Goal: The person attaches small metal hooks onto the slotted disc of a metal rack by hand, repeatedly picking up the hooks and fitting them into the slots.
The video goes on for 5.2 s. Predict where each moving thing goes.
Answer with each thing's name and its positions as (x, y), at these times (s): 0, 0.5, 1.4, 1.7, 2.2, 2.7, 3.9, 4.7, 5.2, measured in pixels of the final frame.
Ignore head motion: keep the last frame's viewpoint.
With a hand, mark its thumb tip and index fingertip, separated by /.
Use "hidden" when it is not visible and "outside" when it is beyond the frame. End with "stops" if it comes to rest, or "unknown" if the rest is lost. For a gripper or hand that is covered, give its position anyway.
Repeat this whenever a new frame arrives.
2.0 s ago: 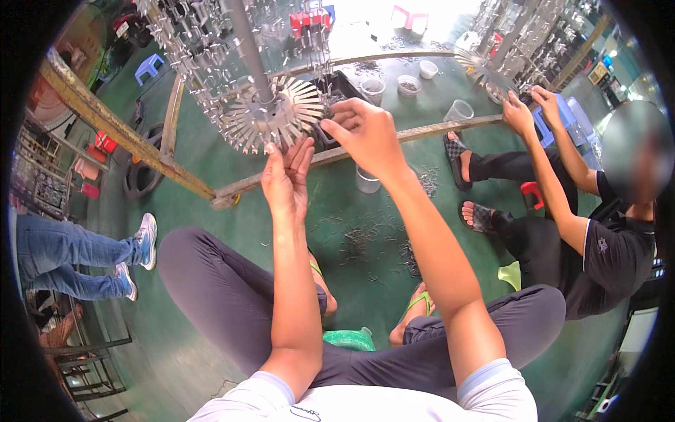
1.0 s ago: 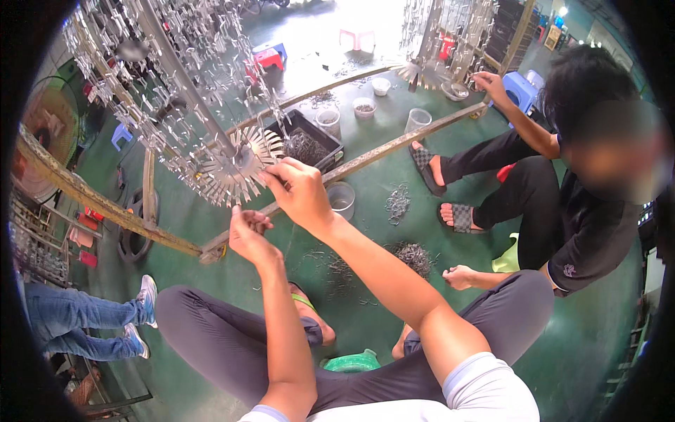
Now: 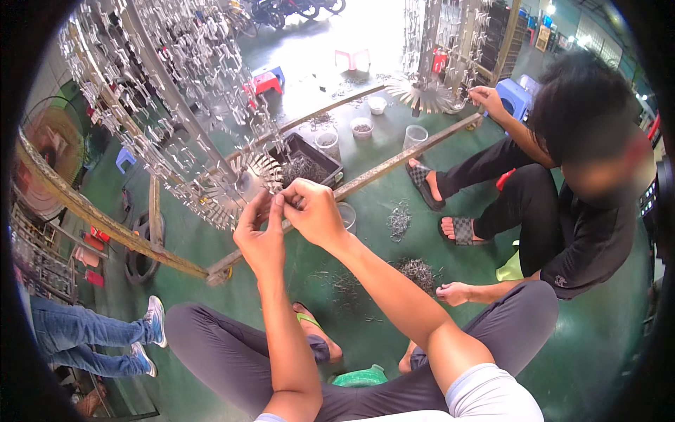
metal rack with slotted disc: (241, 186) (258, 173) (244, 176) (234, 182) (242, 188) (240, 188) stops
small metal hook: hidden hidden hidden hidden (283, 200) (276, 201) (269, 201) (262, 193) (263, 196)
left hand: (277, 199)/(268, 192) (269, 179)/(261, 172) (243, 195)/(237, 191) (235, 203)/(230, 199) (260, 203)/(254, 196) (267, 202)/(261, 193) (277, 211)/(271, 212) (245, 206)/(258, 206) (247, 209)/(260, 206)
right hand: (280, 201)/(289, 201) (306, 220)/(315, 218) (346, 268)/(350, 263) (308, 208)/(312, 200) (292, 207)/(292, 197) (286, 213)/(284, 204) (268, 193)/(275, 187) (262, 188)/(271, 182) (263, 193)/(273, 187)

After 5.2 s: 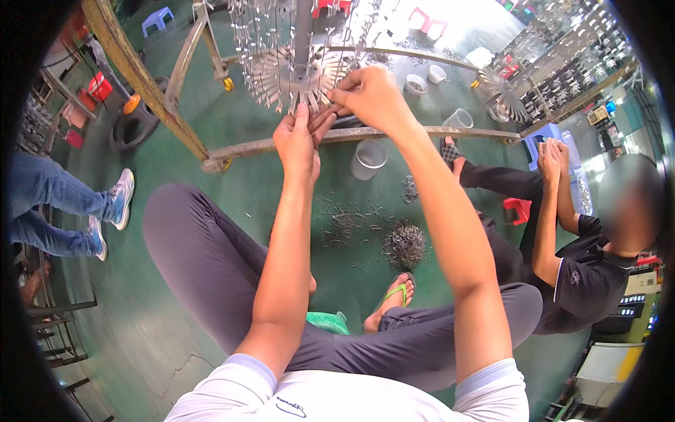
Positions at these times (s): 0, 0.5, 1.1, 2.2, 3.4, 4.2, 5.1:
metal rack with slotted disc: (299, 78) (307, 73) (298, 79) (298, 74) (311, 77) (308, 77) (313, 81)
left hand: (299, 104)/(313, 107) (294, 105)/(308, 111) (290, 111)/(301, 119) (296, 110)/(305, 118) (309, 112)/(316, 109) (305, 113)/(313, 112) (326, 115)/(328, 109)
right hand: (332, 95)/(341, 95) (343, 97)/(356, 95) (327, 78)/(336, 81) (320, 20)/(333, 24) (329, 102)/(335, 103) (329, 114)/(333, 120) (318, 136)/(323, 139)

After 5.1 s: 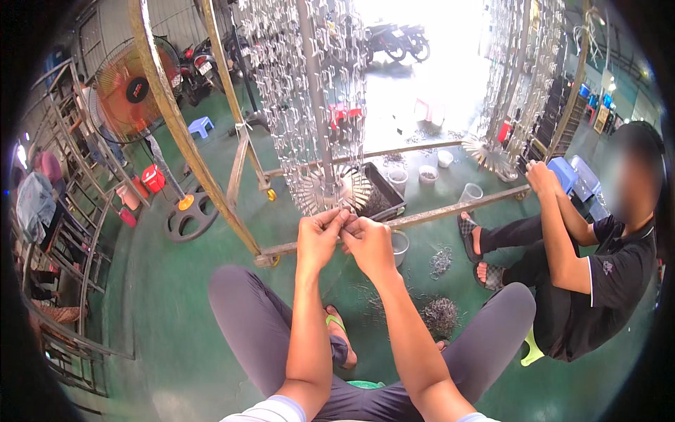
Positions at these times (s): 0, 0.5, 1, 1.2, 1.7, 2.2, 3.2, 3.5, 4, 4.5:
small metal hook: hidden hidden hidden (348, 227) (346, 222) (344, 228) (351, 224) (351, 219) (350, 220) (350, 213)
right hand: (343, 230)/(348, 233) (348, 230)/(354, 233) (350, 229)/(355, 230) (349, 231)/(354, 230) (353, 229)/(355, 223) (346, 233)/(347, 228) (351, 228)/(354, 226) (351, 225)/(355, 222) (350, 225)/(354, 226) (354, 222)/(357, 216)

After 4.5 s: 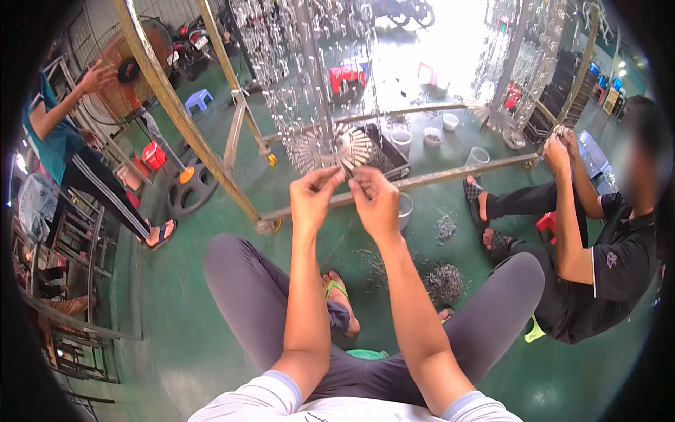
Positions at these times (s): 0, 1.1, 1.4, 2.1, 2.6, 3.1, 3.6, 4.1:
left hand: (341, 179)/(336, 171) (351, 194)/(350, 190) (358, 193)/(355, 189) (355, 181)/(351, 185) (327, 168)/(335, 170) (327, 169)/(337, 172) (329, 170)/(340, 173) (327, 174)/(339, 178)
right hand: (353, 183)/(355, 176) (354, 185)/(356, 180) (360, 182)/(362, 178) (351, 170)/(359, 169) (351, 158)/(361, 158) (353, 162)/(360, 161) (351, 165)/(359, 164) (351, 167)/(360, 167)

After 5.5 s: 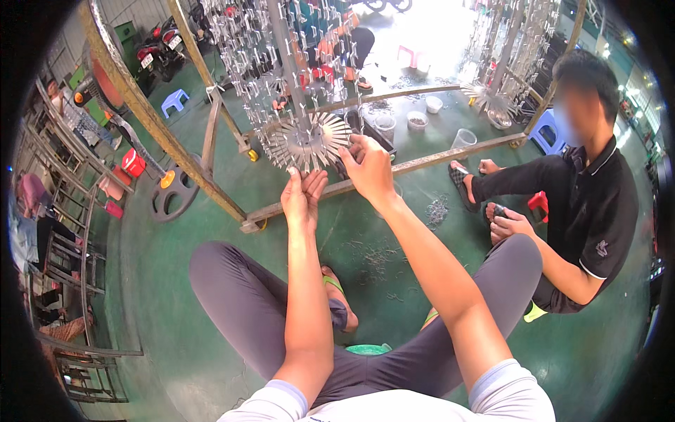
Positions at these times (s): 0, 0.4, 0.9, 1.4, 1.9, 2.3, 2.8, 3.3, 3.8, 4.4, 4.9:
left hand: (290, 169)/(305, 174) (290, 164)/(305, 168) (293, 171)/(307, 172) (292, 170)/(305, 171) (276, 177)/(288, 178) (297, 186)/(310, 190) (327, 164)/(329, 166) (342, 155)/(337, 150) (343, 157)/(339, 155) (344, 159)/(340, 156) (340, 154)/(333, 149)
right hand: (343, 149)/(352, 139) (338, 148)/(343, 145) (333, 159)/(334, 155) (332, 156)/(335, 150) (335, 160)/(337, 158) (337, 158)/(342, 158) (347, 156)/(353, 159) (343, 167)/(352, 169) (345, 169)/(344, 171) (346, 168)/(348, 166) (341, 161)/(347, 168)

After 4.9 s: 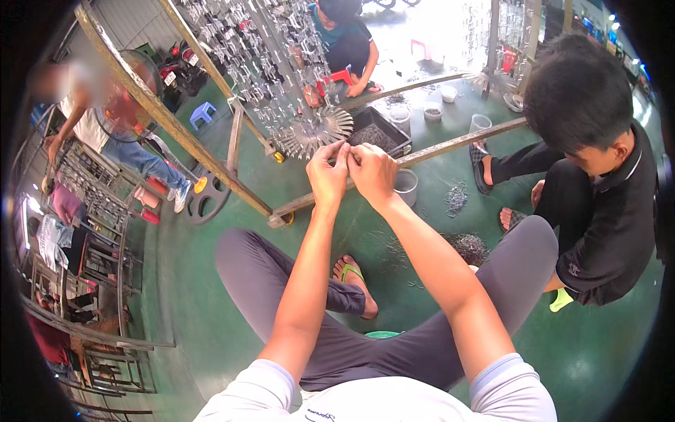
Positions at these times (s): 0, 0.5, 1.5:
right hand: (350, 152)/(357, 159) (355, 134)/(357, 127) (313, 52)/(321, 53)

